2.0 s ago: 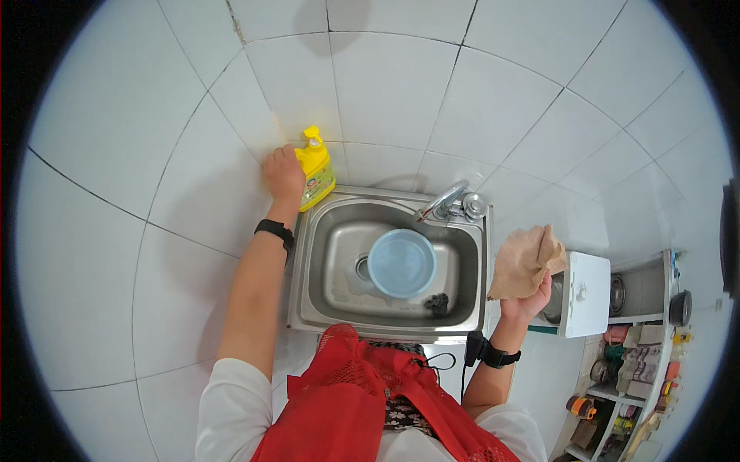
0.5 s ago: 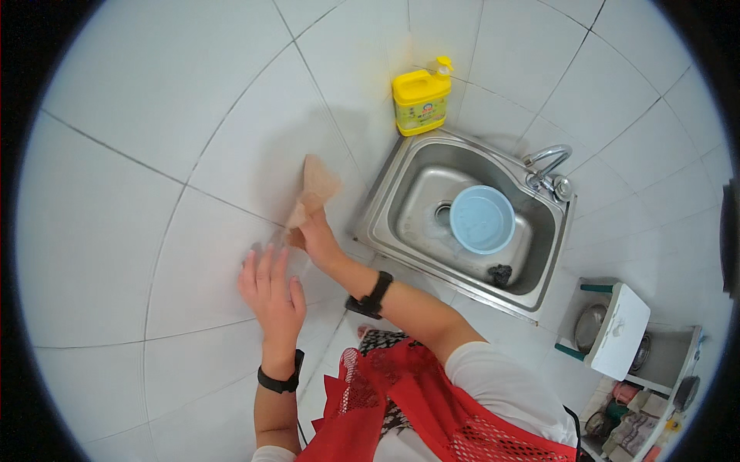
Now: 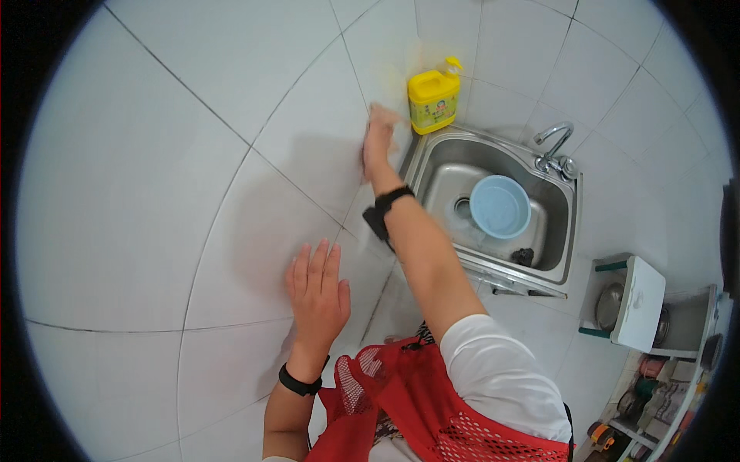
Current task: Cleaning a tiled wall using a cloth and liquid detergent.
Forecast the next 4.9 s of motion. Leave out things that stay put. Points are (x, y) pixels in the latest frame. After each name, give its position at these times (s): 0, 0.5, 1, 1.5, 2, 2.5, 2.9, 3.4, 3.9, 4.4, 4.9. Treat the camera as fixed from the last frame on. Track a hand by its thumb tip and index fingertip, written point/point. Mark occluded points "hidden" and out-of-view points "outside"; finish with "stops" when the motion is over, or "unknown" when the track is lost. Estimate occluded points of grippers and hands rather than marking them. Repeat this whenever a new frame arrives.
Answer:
beige cleaning cloth: (383, 125) (329, 135) (359, 159) (363, 154) (369, 138) (372, 131) (373, 129) (368, 140) (338, 159) (370, 85) (347, 159)
left hand: (339, 281)/(334, 248) (320, 281)/(315, 252) (335, 258)/(324, 219) (333, 249)/(315, 205) (336, 250)/(319, 205) (336, 250)/(320, 206) (337, 249)/(320, 206) (337, 250)/(322, 207) (331, 253)/(316, 212) (335, 252)/(321, 211) (316, 264)/(301, 222)
right hand: (372, 108)/(388, 111) (304, 157)/(310, 146) (352, 151)/(361, 141) (352, 155)/(350, 156) (355, 147)/(357, 141) (358, 139)/(358, 134) (362, 136)/(360, 136) (355, 148)/(353, 151) (314, 187)/(312, 181) (344, 92)/(343, 86) (333, 162)/(334, 162)

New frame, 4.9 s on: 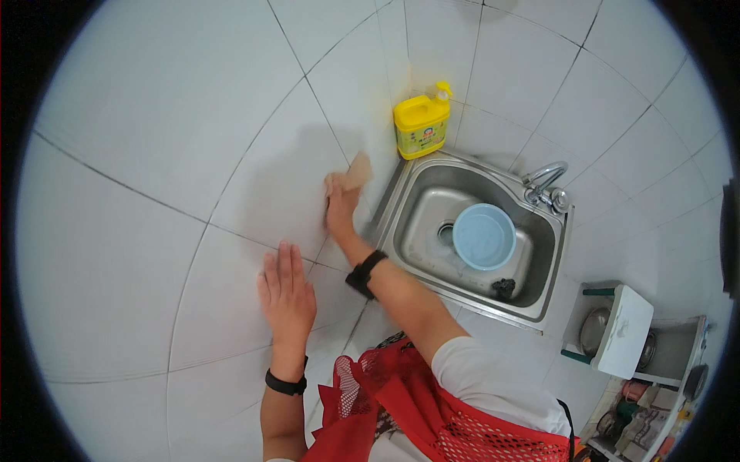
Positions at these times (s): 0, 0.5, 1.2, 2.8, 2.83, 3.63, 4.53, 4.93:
beige cleaning cloth: (350, 177) (402, 178) (414, 145) (410, 150) (411, 149) (408, 158) (386, 193) (411, 160)
left hand: (306, 286)/(293, 248) (323, 278)/(316, 241) (343, 290)/(343, 280) (339, 295)/(331, 258) stops
right hand: (335, 179)/(337, 177) (395, 167)/(399, 165) (407, 142)/(405, 138) (405, 140)/(411, 139) (403, 143)/(409, 142) (403, 155)/(403, 155) (382, 187)/(379, 190) (402, 159)/(398, 162)

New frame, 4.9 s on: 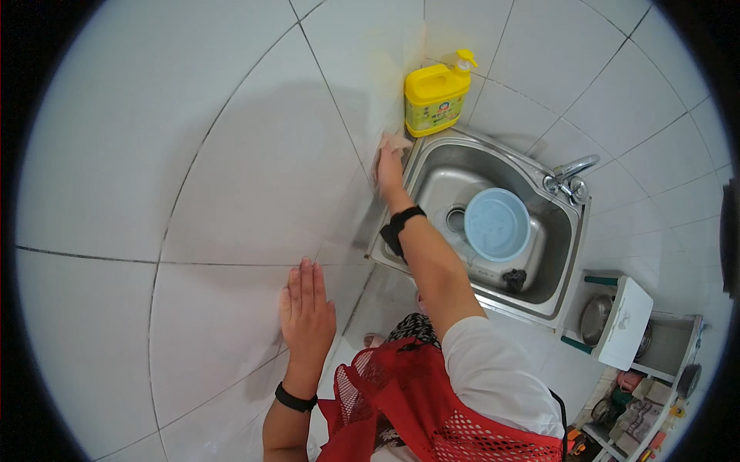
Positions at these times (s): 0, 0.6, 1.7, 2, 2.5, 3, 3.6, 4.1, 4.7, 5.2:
beige cleaning cloth: (394, 144) (389, 141) (377, 165) (377, 163) (400, 138) (389, 158) (379, 169) (374, 183) (344, 219) (364, 179)
left hand: (327, 304)/(315, 267) (321, 306)/(309, 270) (317, 306)/(306, 271) (320, 304)/(310, 268) (320, 303)/(313, 269) (318, 303)/(310, 268) (316, 306)/(309, 271) (320, 299)/(312, 266) (325, 303)/(313, 270) (317, 338)/(307, 310)
right hand: (384, 144)/(379, 147) (379, 139)/(371, 147) (365, 159)/(364, 167) (370, 159)/(366, 167) (388, 134)/(381, 134) (377, 152)/(370, 152) (369, 165)/(365, 166) (371, 171)/(380, 166) (321, 228)/(327, 221) (352, 185)/(350, 181)

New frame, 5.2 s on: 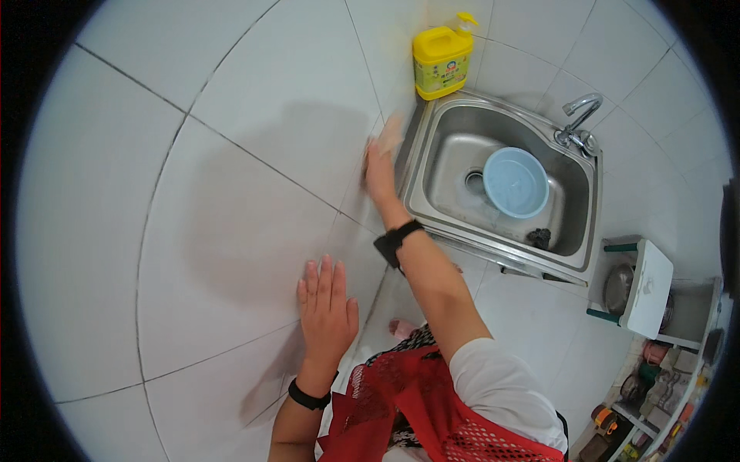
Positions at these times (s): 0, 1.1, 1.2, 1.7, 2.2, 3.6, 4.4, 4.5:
beige cleaning cloth: (386, 137) (388, 136) (387, 144) (387, 152) (382, 142) (357, 100) (359, 180) (361, 176)
right hand: (374, 142)/(372, 142) (373, 137)/(371, 135) (376, 142)/(374, 141) (379, 151)/(369, 151) (364, 152)/(363, 145) (344, 116)/(339, 120) (342, 186)/(340, 198) (342, 186)/(339, 200)

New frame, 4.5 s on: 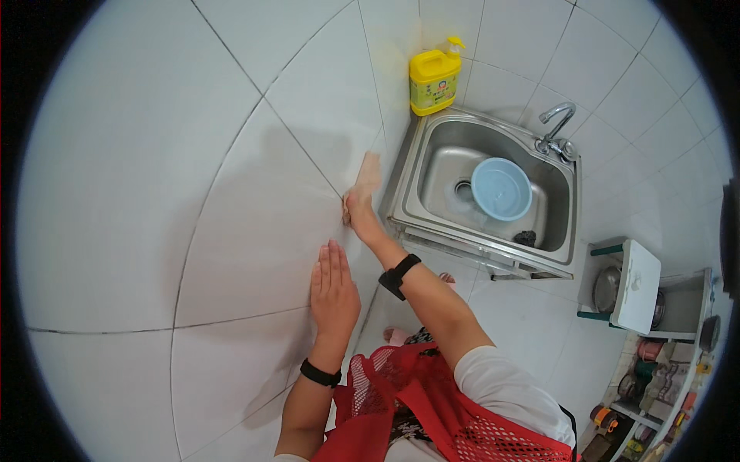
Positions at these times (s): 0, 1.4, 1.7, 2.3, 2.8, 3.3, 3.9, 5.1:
beige cleaning cloth: (363, 181) (366, 141) (381, 172) (376, 166) (361, 173) (367, 172) (371, 77) (365, 228)
left hand: (348, 283)/(338, 248) (344, 283)/(335, 248) (356, 277)/(349, 241) (355, 278)/(348, 242) (345, 283)/(336, 249) (341, 317)/(335, 289) (327, 335)/(317, 307) (310, 319)/(306, 286)
right hand: (346, 190)/(342, 203) (350, 155)/(342, 159) (366, 183)/(358, 184) (358, 178)/(353, 175) (345, 176)/(342, 170) (349, 180)/(343, 177) (341, 81)/(369, 71) (349, 226)/(367, 212)

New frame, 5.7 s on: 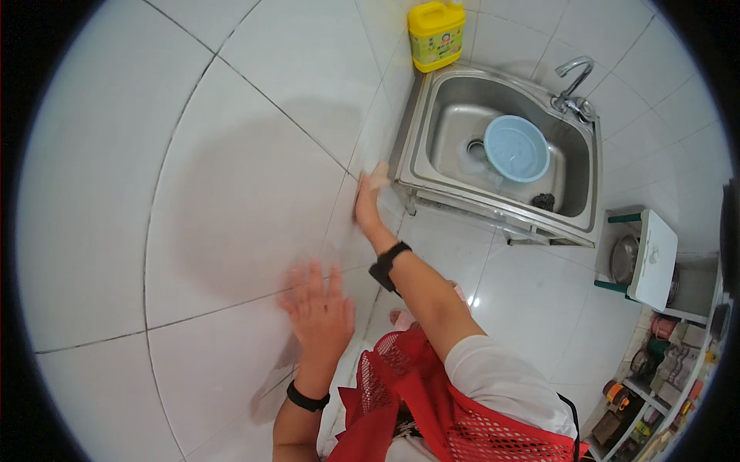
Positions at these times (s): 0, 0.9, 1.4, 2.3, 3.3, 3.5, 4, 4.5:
beige cleaning cloth: (376, 179) (379, 179) (379, 183) (379, 150) (375, 27) (344, 97) hidden (51, 287)
left hand: (345, 299)/(333, 265) (349, 259)/(344, 224) (353, 259)/(347, 223) (350, 252)/(347, 221) (354, 257)/(357, 228) (351, 278)/(352, 267) (260, 347)/(196, 354) (259, 352)/(201, 366)
right hand: (366, 174)/(382, 164) (366, 176)/(370, 166) (367, 184)/(374, 173) (354, 159)/(365, 148) (352, 21)/(382, 16) (303, 120)/(342, 84) unknown

